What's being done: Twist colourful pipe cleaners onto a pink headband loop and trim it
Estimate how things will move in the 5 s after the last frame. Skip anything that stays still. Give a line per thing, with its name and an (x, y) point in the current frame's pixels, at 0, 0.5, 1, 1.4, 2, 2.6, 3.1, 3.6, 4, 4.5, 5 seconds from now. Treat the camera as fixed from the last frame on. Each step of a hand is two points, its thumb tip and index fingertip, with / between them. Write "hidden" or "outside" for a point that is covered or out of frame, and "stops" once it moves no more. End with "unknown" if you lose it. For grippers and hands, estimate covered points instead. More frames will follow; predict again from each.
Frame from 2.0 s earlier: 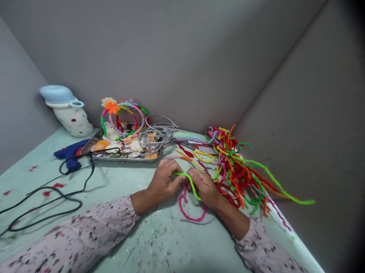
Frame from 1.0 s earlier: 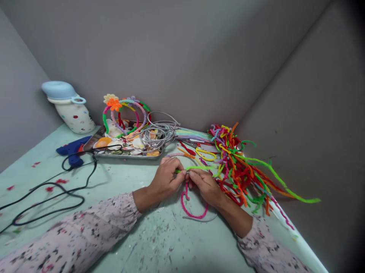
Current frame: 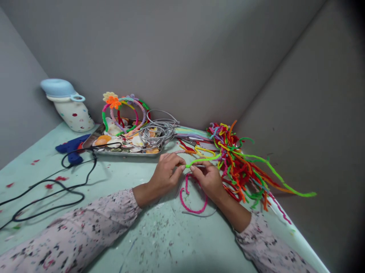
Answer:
lime green pipe cleaner: (197, 162) (197, 163) (196, 164) (195, 163) (196, 163) (196, 163) (194, 159) (192, 160) (191, 161) (189, 164) (188, 166)
right hand: (191, 166)/(192, 165) (191, 167)/(191, 170) (192, 167)/(193, 173) (191, 165)/(193, 176) (191, 167)/(193, 176) (191, 167)/(193, 176) (191, 167)/(195, 164) (190, 168)/(189, 164) stops

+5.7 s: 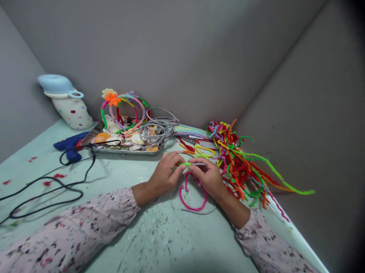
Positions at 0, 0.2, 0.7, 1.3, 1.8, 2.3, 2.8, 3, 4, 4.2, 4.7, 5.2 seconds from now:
lime green pipe cleaner: (188, 164) (188, 164) (188, 165) (187, 165) (187, 164) (187, 162) (189, 157) (191, 158) (199, 166) (197, 170) (197, 174) (197, 175)
thin silver wire headband: (196, 164) (196, 164) (196, 164) (194, 164) (194, 164) (194, 163) (188, 163) (190, 161) (191, 160) (191, 160) (192, 162) (190, 163)
left hand: (186, 165)/(185, 169) (186, 165)/(185, 169) (186, 167)/(185, 169) (185, 167)/(185, 170) (185, 166)/(186, 169) (184, 164)/(189, 163) (180, 159)/(184, 157) (181, 161)/(185, 159) (183, 163)/(187, 161) (182, 162)/(187, 161) (183, 164)/(187, 166) (184, 163)/(185, 168)
right hand: (189, 166)/(189, 164) (189, 166)/(189, 164) (189, 166)/(190, 166) (189, 166)/(189, 166) (189, 165)/(189, 166) (187, 166)/(189, 163) (189, 165)/(191, 154) (189, 165)/(189, 158) (189, 168)/(187, 165) (193, 169)/(186, 166) (193, 165)/(191, 164) (193, 165)/(191, 166)

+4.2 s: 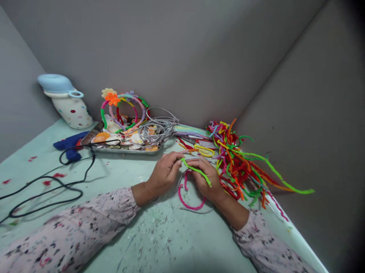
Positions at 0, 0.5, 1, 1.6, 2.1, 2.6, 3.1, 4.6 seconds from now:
lime green pipe cleaner: (197, 170) (197, 173) (196, 174) (197, 174) (193, 174) (192, 179) (195, 179) (198, 163)
left hand: (181, 162)/(186, 160) (183, 164)/(187, 166) (183, 163)/(185, 168) (184, 163)/(185, 169) (181, 161)/(183, 164) (182, 163)/(184, 167) stops

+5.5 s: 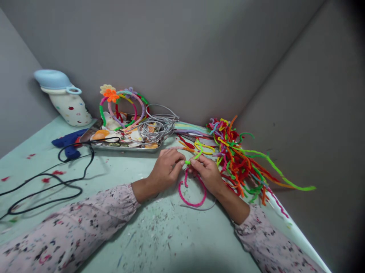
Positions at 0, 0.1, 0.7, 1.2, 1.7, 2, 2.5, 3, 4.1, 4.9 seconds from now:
lime green pipe cleaner: (196, 157) (196, 157) (194, 158) (194, 158) (193, 157) (190, 154) (189, 157) (189, 158) (188, 161) (187, 168)
right hand: (191, 160)/(192, 167) (191, 160)/(192, 168) (191, 160)/(194, 169) (191, 161)/(192, 168) (191, 161)/(192, 168) (192, 159)/(193, 159) (188, 163)/(188, 159) (190, 162)/(189, 160) (189, 163)/(190, 161) (191, 161)/(191, 164)

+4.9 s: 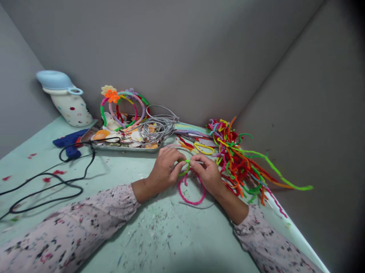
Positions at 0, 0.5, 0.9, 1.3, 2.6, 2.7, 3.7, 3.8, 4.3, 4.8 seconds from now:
lime green pipe cleaner: (187, 168) (190, 174) (189, 172) (191, 173) (193, 173) (193, 173) (189, 171) (189, 171) (190, 164) (190, 158)

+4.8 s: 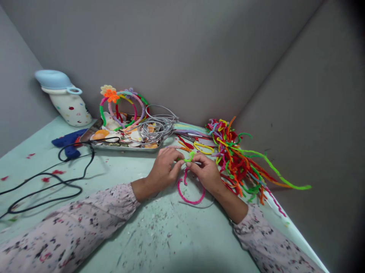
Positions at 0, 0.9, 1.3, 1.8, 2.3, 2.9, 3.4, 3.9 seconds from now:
lime green pipe cleaner: (190, 158) (192, 154) (191, 153) (191, 153) (189, 150) (188, 150) (185, 151) (185, 153)
right hand: (187, 163)/(191, 164) (190, 159)/(193, 165) (190, 159)/(192, 166) (191, 159)/(192, 166) (192, 158)/(192, 159) (188, 161)/(189, 158) stops

